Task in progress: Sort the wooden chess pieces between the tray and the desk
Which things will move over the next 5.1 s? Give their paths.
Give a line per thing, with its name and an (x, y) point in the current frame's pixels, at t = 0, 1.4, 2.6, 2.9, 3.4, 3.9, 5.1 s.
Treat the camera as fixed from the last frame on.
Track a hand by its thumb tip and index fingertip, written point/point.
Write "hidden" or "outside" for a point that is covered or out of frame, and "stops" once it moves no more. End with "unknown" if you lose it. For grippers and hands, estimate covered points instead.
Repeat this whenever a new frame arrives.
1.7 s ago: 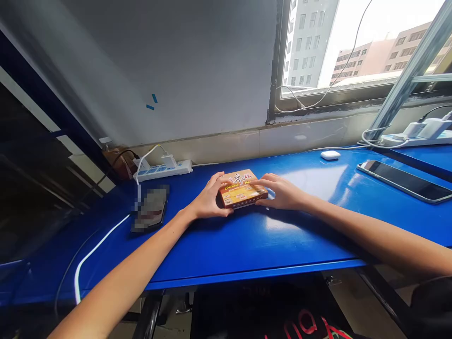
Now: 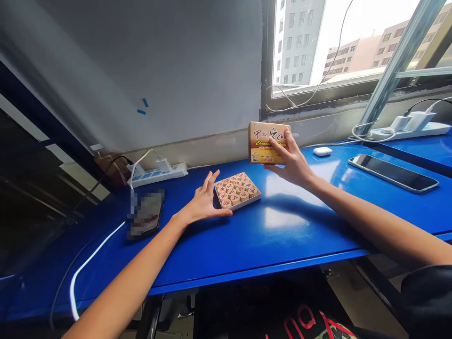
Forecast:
printed chess box lid: (269, 142) (281, 158) stops
tray of chess pieces: (237, 191) (237, 191) (239, 193) (247, 201) stops
round wooden chess piece: hidden hidden hidden hidden (259, 195) (266, 177) hidden
left hand: (232, 215)/(219, 171) (231, 217)/(227, 179) (232, 218)/(228, 180) (238, 228)/(236, 185) stops
right hand: (266, 167)/(268, 139) (276, 166)/(280, 154) (273, 162)/(274, 155) (258, 196)/(253, 189) (258, 196)/(261, 196) (265, 179)/(265, 178) (268, 201)/(267, 198)

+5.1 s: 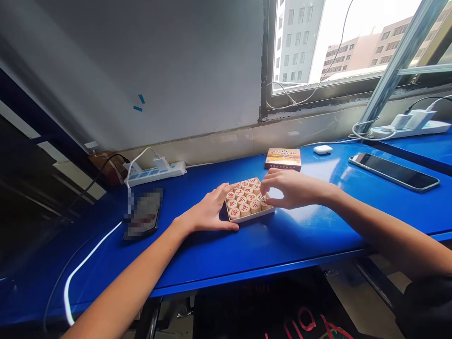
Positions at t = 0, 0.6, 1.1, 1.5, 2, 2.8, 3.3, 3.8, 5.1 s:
round wooden chess piece: (263, 198) (271, 178) (296, 157) (303, 176) stops
round wooden chess piece: hidden hidden hidden hidden (263, 191) (284, 156) (292, 152) (293, 176) (293, 176)
right hand: (269, 201)/(268, 198) (276, 182)/(272, 180) (296, 161)/(296, 157) (297, 165)/(294, 161) (267, 194)/(268, 193) (284, 159)/(286, 159) (292, 154)/(293, 152) (290, 155)/(289, 155) (278, 159)/(280, 160)

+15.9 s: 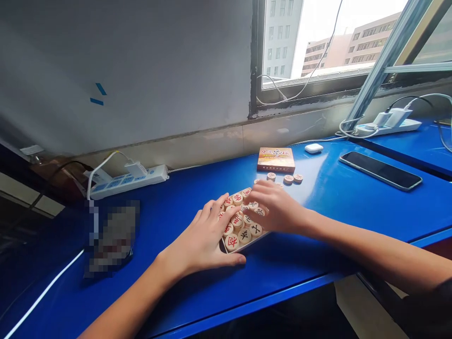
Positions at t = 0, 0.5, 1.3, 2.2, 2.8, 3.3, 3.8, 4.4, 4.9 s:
tray of chess pieces: (244, 223) (240, 229) (247, 221) (264, 247) (258, 248) (252, 240) (252, 238) (247, 244) (249, 240)
round wooden chess piece: hidden hidden hidden hidden hidden (283, 174) (280, 193) stops
left hand: (245, 262)/(242, 207) (244, 262)/(241, 203) (246, 263)/(236, 208) (263, 299)/(250, 212) (258, 298)/(246, 214) (249, 292)/(240, 214) (247, 293)/(241, 215) (247, 291)/(247, 215) (242, 278)/(241, 202)
right hand: (246, 208)/(249, 208) (244, 218)/(240, 220) (278, 204)/(272, 208) (248, 227)/(246, 223) (258, 234)/(247, 234) (284, 180)/(279, 172) (264, 199)/(262, 196) (246, 236)/(246, 235) (245, 223)/(241, 221)

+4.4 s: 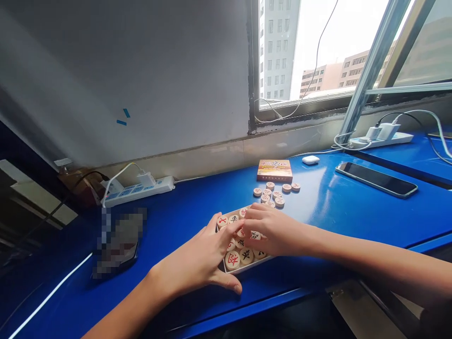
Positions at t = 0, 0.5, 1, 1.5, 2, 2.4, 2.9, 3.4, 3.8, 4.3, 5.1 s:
tray of chess pieces: (244, 244) (247, 240) (250, 234) (243, 230) stops
round wooden chess piece: hidden (242, 227) (261, 203) (295, 196) (290, 196) (289, 191) (295, 192) (291, 197) (292, 194) (286, 195) (288, 197)
left hand: (245, 295)/(246, 220) (241, 284)/(240, 207) (243, 285)/(233, 212) (226, 267)/(222, 212) (224, 268)/(225, 211) (231, 268)/(227, 209) (243, 256)/(244, 220) (242, 257)/(244, 223) (243, 257)/(244, 222) (241, 255)/(245, 223) (240, 257)/(246, 215)
right hand: (245, 240)/(246, 240) (244, 228)/(241, 226) (264, 206)/(262, 209) (298, 199)/(302, 196) (289, 201)/(288, 198) (291, 195)/(282, 198) (296, 200)/(297, 199) (289, 199)/(292, 197) (292, 199)/(295, 200) (286, 198)/(285, 199) (252, 223)/(251, 220)

